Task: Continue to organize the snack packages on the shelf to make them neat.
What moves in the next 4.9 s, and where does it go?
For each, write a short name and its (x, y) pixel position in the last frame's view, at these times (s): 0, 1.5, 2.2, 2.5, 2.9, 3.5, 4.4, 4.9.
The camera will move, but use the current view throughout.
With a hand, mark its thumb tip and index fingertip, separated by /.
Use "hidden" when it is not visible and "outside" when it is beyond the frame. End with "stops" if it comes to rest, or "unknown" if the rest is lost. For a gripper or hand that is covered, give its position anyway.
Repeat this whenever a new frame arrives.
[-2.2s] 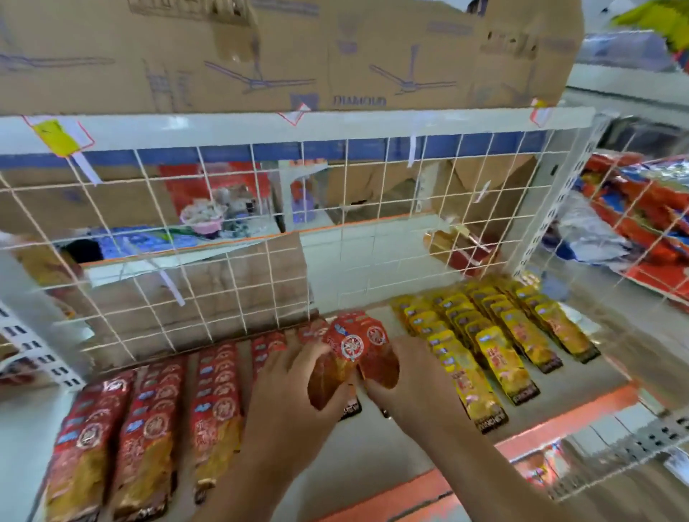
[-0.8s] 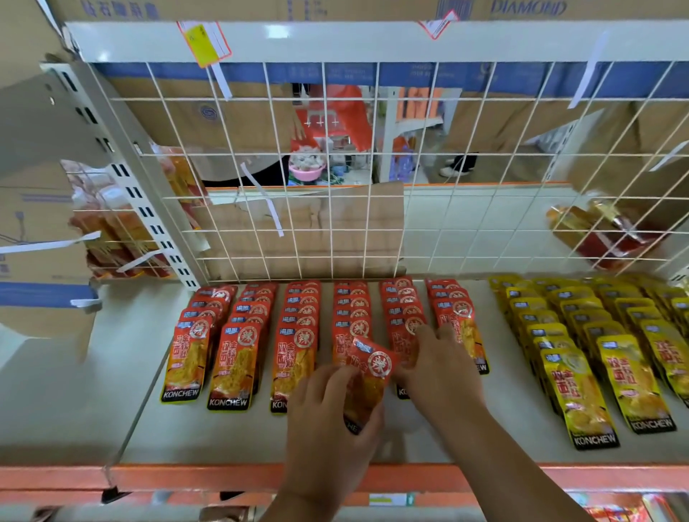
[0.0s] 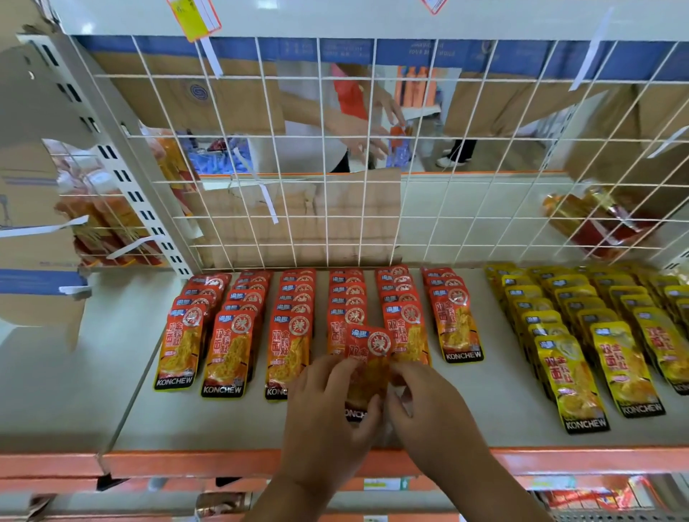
red snack packet: (366, 372) (461, 328) stops
left hand: (378, 400)/(360, 366) (377, 410)/(372, 375) (372, 407)/(368, 374) (373, 402)/(364, 372) (362, 388)/(350, 351) unknown
right hand: (381, 387)/(379, 372) (442, 338)/(483, 336) (442, 339)/(484, 333) (458, 340)/(490, 333) (463, 335)/(475, 324) unknown

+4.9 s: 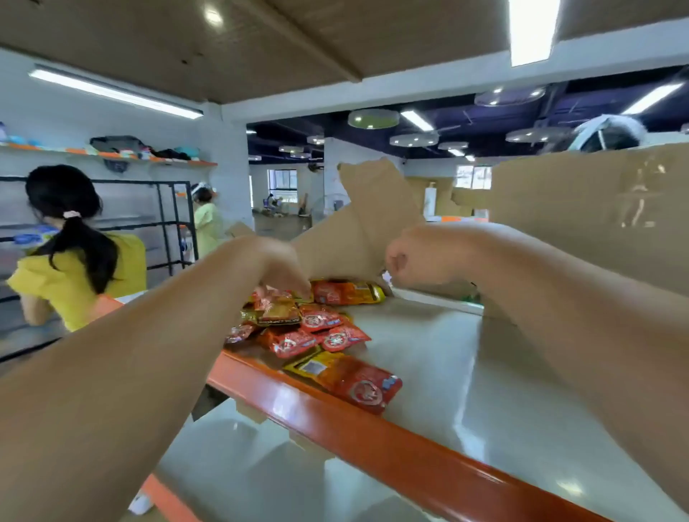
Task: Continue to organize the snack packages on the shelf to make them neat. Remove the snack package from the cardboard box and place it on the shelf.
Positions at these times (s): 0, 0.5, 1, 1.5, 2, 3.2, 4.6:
red snack packet: (280, 311) (280, 311) (280, 311) (304, 292) (309, 293) hidden hidden
red snack packet: (347, 293) (373, 300) (401, 307) (435, 323) (440, 315) hidden hidden
left hand: (310, 295)/(296, 288) (333, 309)/(344, 298) (331, 320)/(361, 299) (345, 323)/(369, 299) (349, 318)/(372, 300) unknown
right hand: (399, 277)/(397, 281) (352, 309)/(359, 306) (406, 310)/(400, 306) (407, 321)/(426, 312) (418, 319)/(429, 309) unknown

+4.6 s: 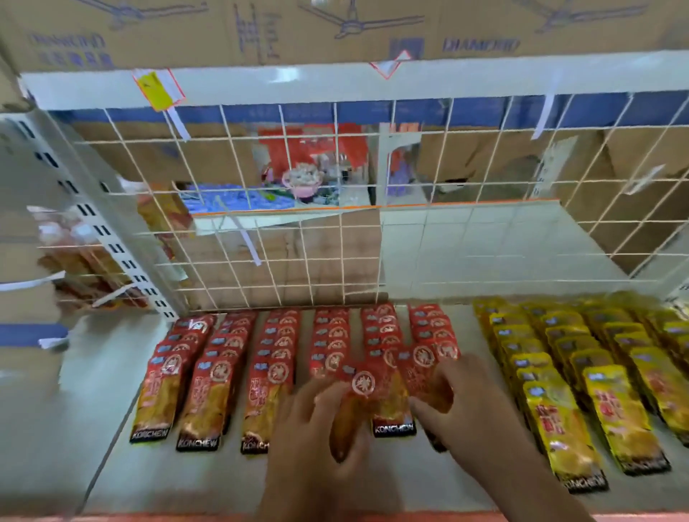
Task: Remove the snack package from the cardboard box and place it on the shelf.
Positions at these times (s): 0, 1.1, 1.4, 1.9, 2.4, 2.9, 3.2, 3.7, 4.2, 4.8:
red snack packet: (354, 407) (337, 406) (334, 406) (337, 406) (321, 410) (317, 411) (317, 413) (318, 416) (385, 446) hidden
red snack packet: (427, 387) (427, 398) (419, 405) (418, 402) (389, 396) (389, 393) (389, 393) (389, 398) hidden hidden
left hand: (373, 440)/(350, 388) (355, 424)/(325, 389) (351, 421)/(321, 388) (355, 427)/(333, 397) (336, 444)/(325, 401) (328, 438)/(324, 404) (329, 439)/(325, 405) (330, 439)/(325, 404) (193, 376)/(173, 323) unknown
right hand: (408, 398)/(437, 391) (405, 414)/(434, 402) (398, 422)/(426, 407) (396, 418)/(423, 401) (367, 409)/(396, 391) (369, 405)/(399, 391) (370, 408)/(400, 392) (372, 409)/(404, 392) (342, 356)/(352, 336) unknown

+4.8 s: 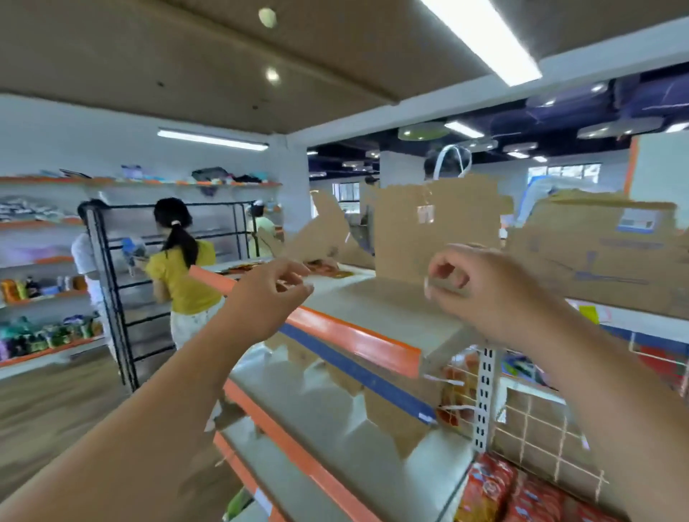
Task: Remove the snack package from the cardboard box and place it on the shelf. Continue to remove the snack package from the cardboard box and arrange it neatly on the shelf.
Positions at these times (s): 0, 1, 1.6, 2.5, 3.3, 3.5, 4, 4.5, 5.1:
red snack packet: hidden (280, 273) (280, 273) (306, 274) (301, 275) (301, 275) (315, 256) (408, 285) (669, 521)
red snack packet: hidden (330, 272) (330, 272) (353, 282) (345, 280) (342, 282) (358, 266) (457, 309) outside
left hand: (315, 283)/(312, 277) (265, 256)/(270, 251) (267, 274)/(295, 271) (309, 272)/(324, 267) (299, 280)/(320, 271) (300, 281)/(319, 273) (313, 266)/(327, 257) (406, 308)/(422, 286) outside
right hand: (423, 291)/(431, 281) (323, 256)/(332, 256) (314, 266)/(322, 263) (346, 274)/(349, 274) (332, 286)/(349, 280) (331, 288)/(345, 282) (346, 274)/(358, 264) (435, 325)/(460, 272) outside

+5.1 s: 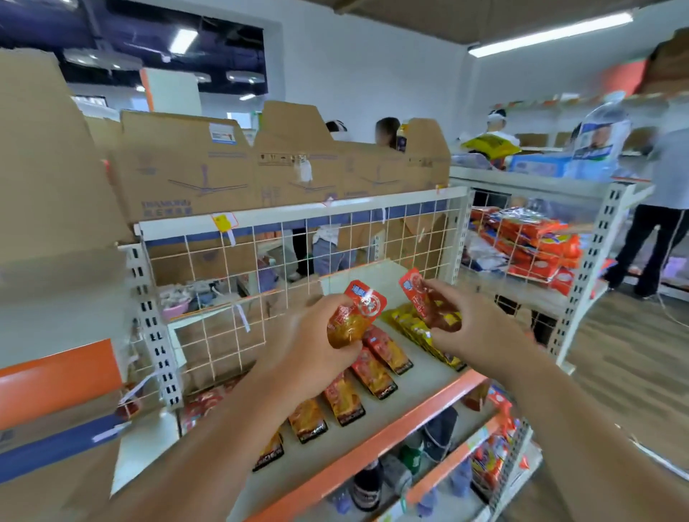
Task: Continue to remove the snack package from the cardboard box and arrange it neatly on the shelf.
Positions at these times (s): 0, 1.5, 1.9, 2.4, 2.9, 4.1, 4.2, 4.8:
red snack packet: (353, 316) (384, 381) (385, 382) (384, 379) (386, 379) (380, 377) (379, 375) (325, 390)
red snack packet: (432, 305) (392, 350) (392, 348) (390, 351) (391, 353) (396, 355) stops
left hand: (362, 338)/(356, 293) (395, 397)/(376, 379) (394, 398)/(374, 378) (395, 397)/(376, 377) (396, 394)/(376, 375) (394, 389)/(369, 377) (393, 389)/(372, 377) (324, 428)/(308, 402)
right hand: (430, 330)/(420, 278) (402, 364)/(396, 345) (397, 358)/(394, 338) (393, 358)/(392, 338) (384, 363)/(393, 343) (389, 380)/(382, 370) (386, 379)/(380, 361) (316, 406)/(327, 371)

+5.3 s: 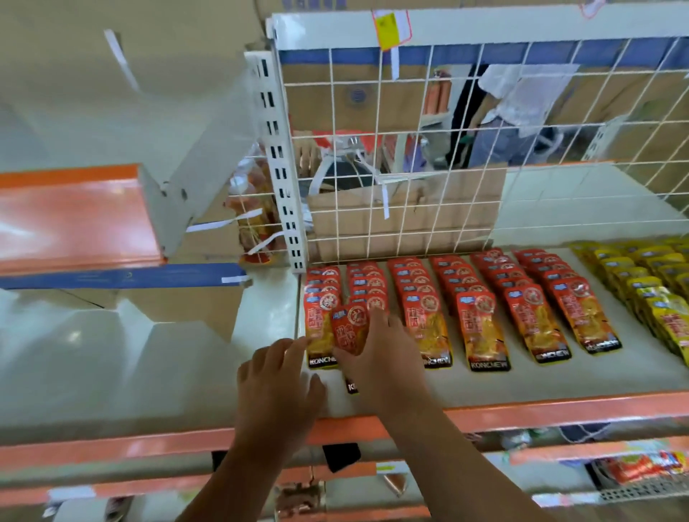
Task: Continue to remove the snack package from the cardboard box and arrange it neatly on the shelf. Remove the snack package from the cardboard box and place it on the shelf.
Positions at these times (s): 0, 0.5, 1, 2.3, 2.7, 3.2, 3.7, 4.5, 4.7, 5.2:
red snack packet: (351, 339) (317, 333) (315, 334) (329, 345) (329, 345) (329, 345) hidden hidden hidden hidden
left hand: (313, 377)/(307, 346) (318, 374)/(301, 347) (314, 375)/(299, 344) (323, 371)/(306, 340) (427, 248)/(396, 187) outside outside outside outside outside
right hand: (333, 344)/(374, 302) (302, 338)/(347, 295) (301, 338)/(344, 292) (371, 331)/(383, 306) (436, 218)/(430, 180) outside outside outside outside outside

